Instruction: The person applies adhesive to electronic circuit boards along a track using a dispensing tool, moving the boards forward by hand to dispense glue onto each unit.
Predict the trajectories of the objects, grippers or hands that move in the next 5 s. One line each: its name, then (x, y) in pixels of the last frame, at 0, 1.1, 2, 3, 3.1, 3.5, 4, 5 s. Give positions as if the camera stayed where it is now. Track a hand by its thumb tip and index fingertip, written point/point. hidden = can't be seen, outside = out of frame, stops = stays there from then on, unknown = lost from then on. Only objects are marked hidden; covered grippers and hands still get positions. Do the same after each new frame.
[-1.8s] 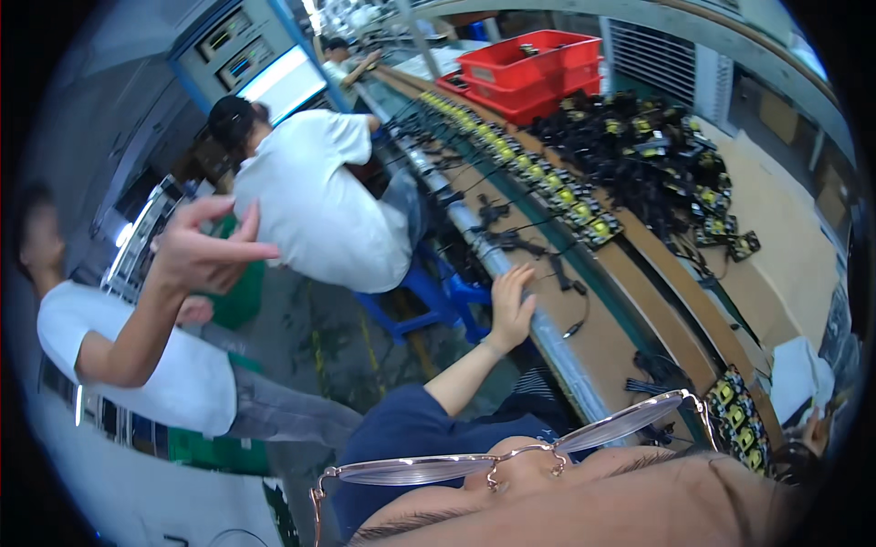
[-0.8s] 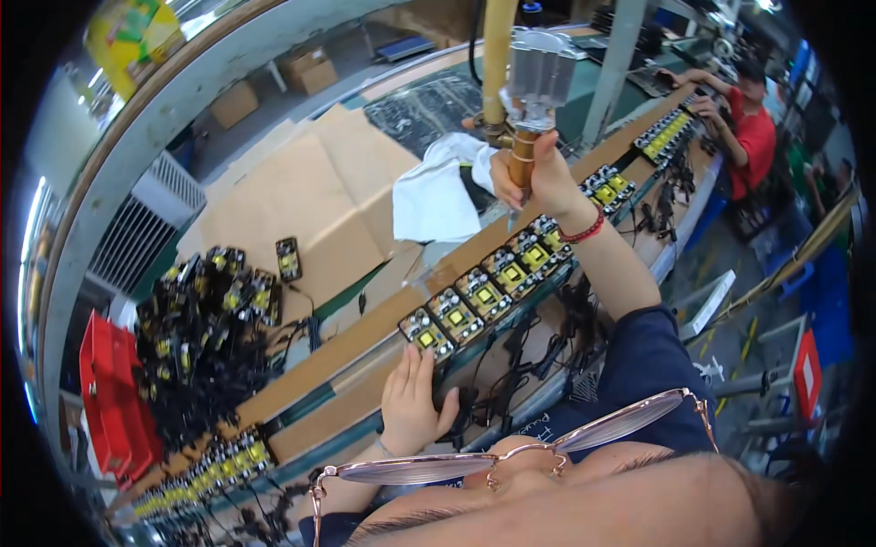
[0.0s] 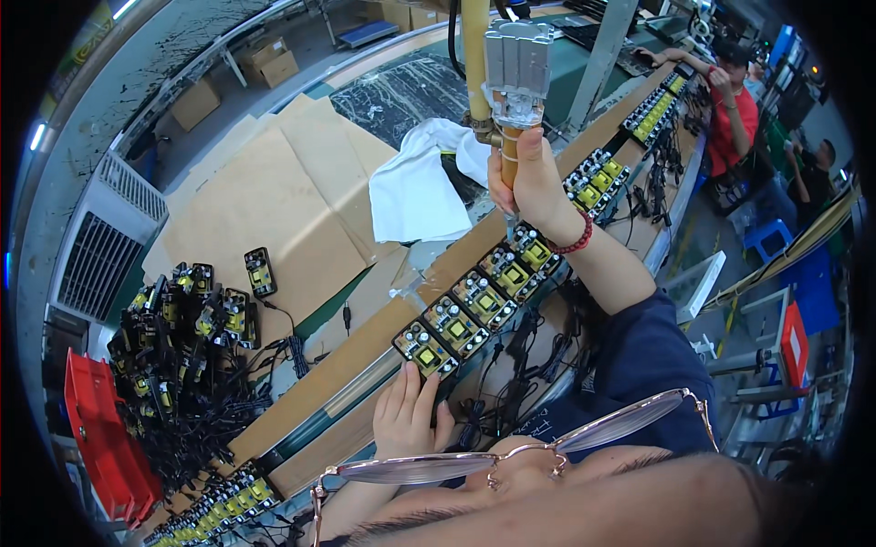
glue dispensing gun: (516, 109) (530, 100) (534, 99) (529, 89) (534, 94) (521, 114) (526, 105) (537, 99)
row of circuit boards: (486, 301) (489, 303) (487, 304) (499, 279) (506, 273) (509, 276) stops
left hand: (440, 404)/(431, 375) (441, 406)/(432, 378) (435, 409)/(429, 382) (468, 386)/(447, 341) (477, 378)/(456, 333) (478, 374)/(463, 338) stops
right hand: (538, 130)/(490, 161) (553, 122)/(506, 157) (554, 118)/(512, 155) (551, 111)/(490, 131) (552, 115)/(494, 138) (542, 136)/(490, 159) (548, 130)/(500, 159) (559, 122)/(513, 149)

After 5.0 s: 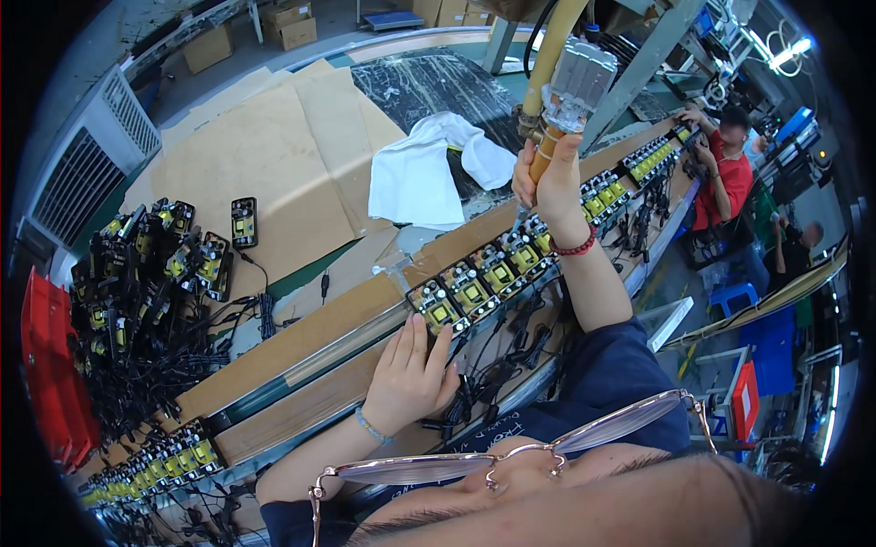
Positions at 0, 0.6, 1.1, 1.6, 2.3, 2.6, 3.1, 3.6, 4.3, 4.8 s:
glue dispensing gun: (564, 115) (570, 115) (566, 111) (604, 120) (599, 168) (590, 176) (587, 182) (589, 179) (563, 193) (558, 193)
left hand: (447, 364)/(444, 326) (448, 364)/(443, 327) (452, 332)/(453, 288) (436, 308)/(440, 264) (457, 367)/(429, 313) (535, 290)/(529, 252) (520, 293)/(528, 254) (520, 293)/(521, 258) (492, 311)/(496, 280) (491, 310)/(493, 279)
right hand: (581, 139)/(528, 156) (585, 138)/(532, 168) (590, 135)/(534, 171) (631, 153)/(554, 165) (616, 186)/(537, 185) (610, 205)/(527, 180) (612, 213)/(532, 181) (612, 208)/(540, 222) (590, 225)/(510, 237) (593, 227)/(508, 235)

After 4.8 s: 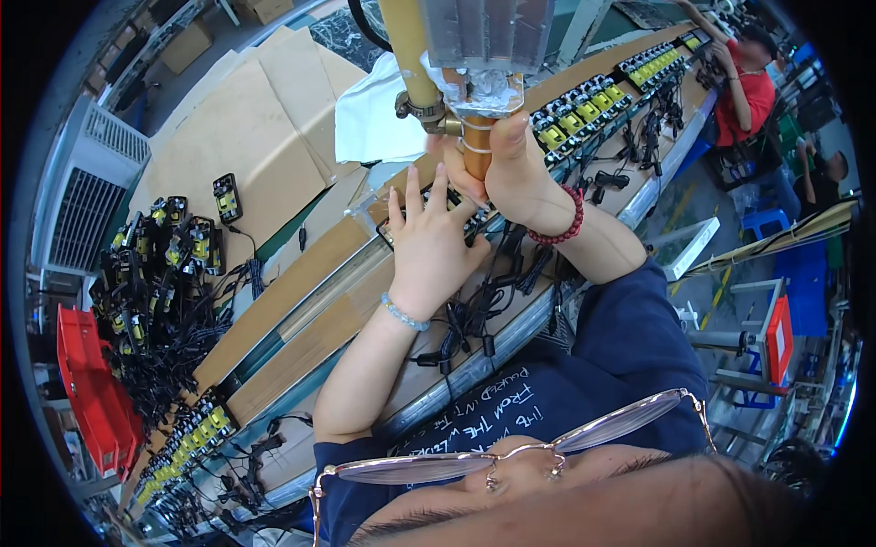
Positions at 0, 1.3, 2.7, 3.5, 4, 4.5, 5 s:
glue dispensing gun: (482, 90) (465, 20) (464, 23) (469, 21) (463, 24) (473, 18) (476, 13)
row of circuit boards: (461, 196) hidden (479, 195) (518, 165) stops
right hand: (522, 120)/(446, 152) (495, 39)/(440, 82) (473, 41)/(452, 85) (489, 36)/(432, 72) (479, 47)/(442, 86) (488, 42)/(452, 75) (496, 34)/(460, 70)

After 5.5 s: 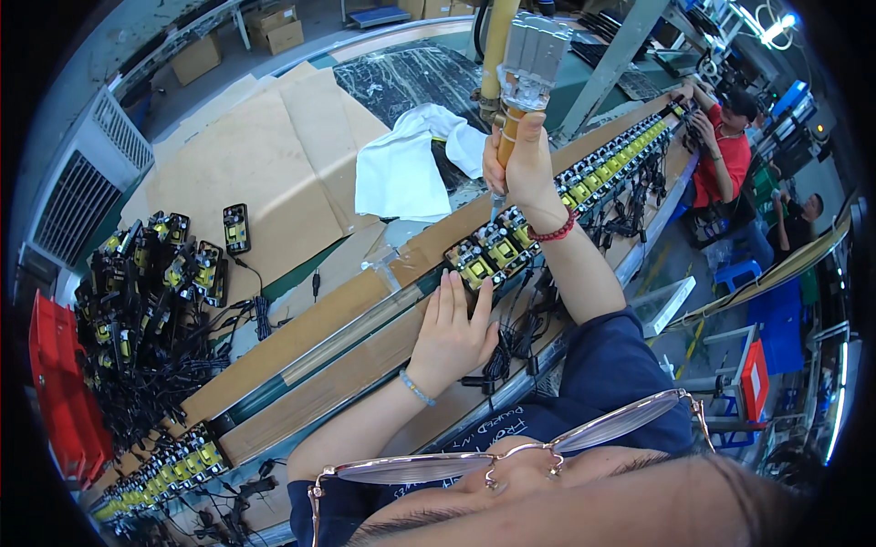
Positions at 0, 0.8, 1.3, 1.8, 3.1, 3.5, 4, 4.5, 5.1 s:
glue dispensing gun: (523, 96) (561, 104) (542, 156) (562, 144) (519, 93) (510, 97) (514, 94) (513, 91) (507, 102)
row of circuit boards: (526, 232) (545, 241) (561, 239) (576, 237) (528, 240) (503, 245) (503, 248) (503, 244) (529, 222)
right hand: (541, 118)/(494, 139) (586, 137)/(495, 157) (573, 187)/(504, 210) (589, 175)/(511, 197) (548, 121)/(454, 129) (543, 121)/(475, 153) (548, 119)/(479, 152) (546, 115)/(480, 147) (525, 121)/(481, 166)

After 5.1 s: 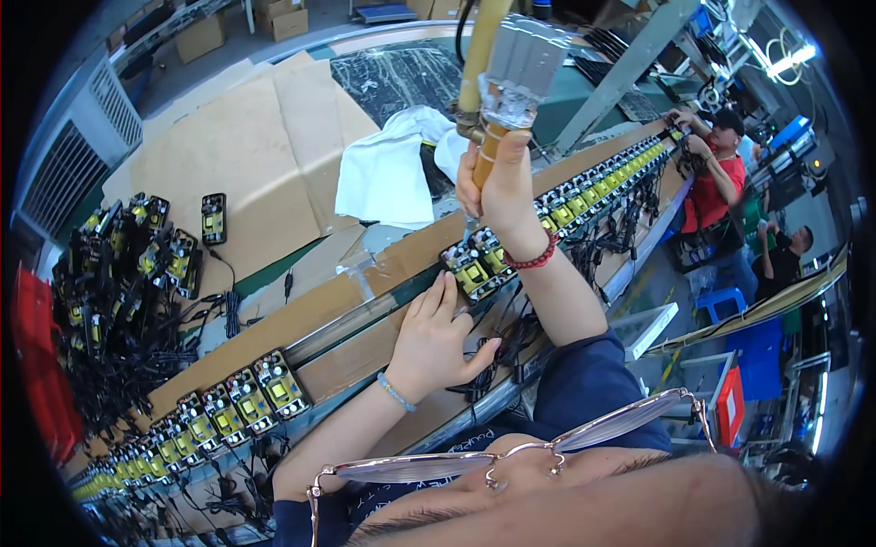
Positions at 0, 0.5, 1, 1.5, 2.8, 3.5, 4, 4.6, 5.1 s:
glue dispensing gun: (506, 109) (504, 102) (504, 66) (424, 128) (440, 139) (434, 131) (444, 124) stops
row of circuit boards: (517, 239) (531, 239) (548, 244) (566, 252) (588, 190) stops
row of circuit boards: (185, 436) (185, 436) (185, 436) (185, 436) (185, 436) (298, 347) (316, 352) (316, 336) (318, 339)
left hand: (491, 344)/(459, 332) (488, 341)/(459, 328) (477, 338)/(453, 331) (471, 336)/(449, 329) (115, 400)/(100, 395) (194, 389)/(163, 385) (289, 342)/(267, 309) (204, 386)/(177, 369) (209, 382)/(200, 362)
right hand: (524, 131)/(472, 174) (523, 128)/(467, 152) (501, 88)/(472, 110) (417, 179)/(444, 132) (426, 154)/(432, 170) (405, 145)/(408, 169) (416, 153)/(408, 134) (423, 150)/(413, 139) (423, 148)/(413, 140)

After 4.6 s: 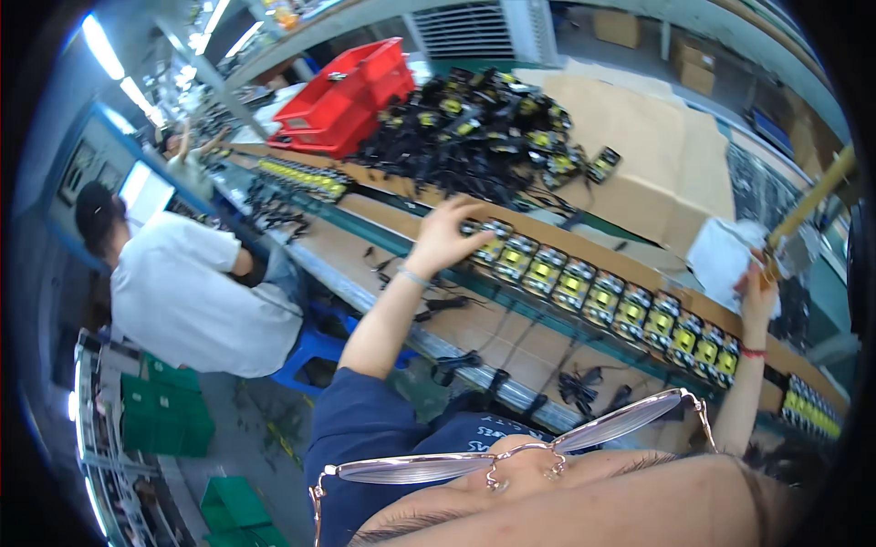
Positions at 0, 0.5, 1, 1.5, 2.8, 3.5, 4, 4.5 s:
glue dispensing gun: (777, 260) (775, 261) (803, 270) (831, 277) (811, 266) (814, 270) (821, 279) (825, 280)
row of circuit boards: (602, 295) (604, 295) (612, 317) (612, 330) (583, 327) (583, 338) (583, 347) (584, 351)
left hand: (489, 236)/(480, 209) (494, 239)/(502, 224) (495, 236)/(503, 228) (522, 248)/(534, 231) (471, 223)/(480, 219) (472, 226)/(482, 221) (477, 245)/(483, 229) (485, 245)/(490, 228)
right hand: (753, 263)/(751, 249) (753, 262)/(750, 250) (816, 284)/(787, 222) (829, 294)/(793, 251) (802, 276)/(781, 275) (807, 279)/(776, 294) (812, 288)/(781, 304) (815, 289)/(791, 295)

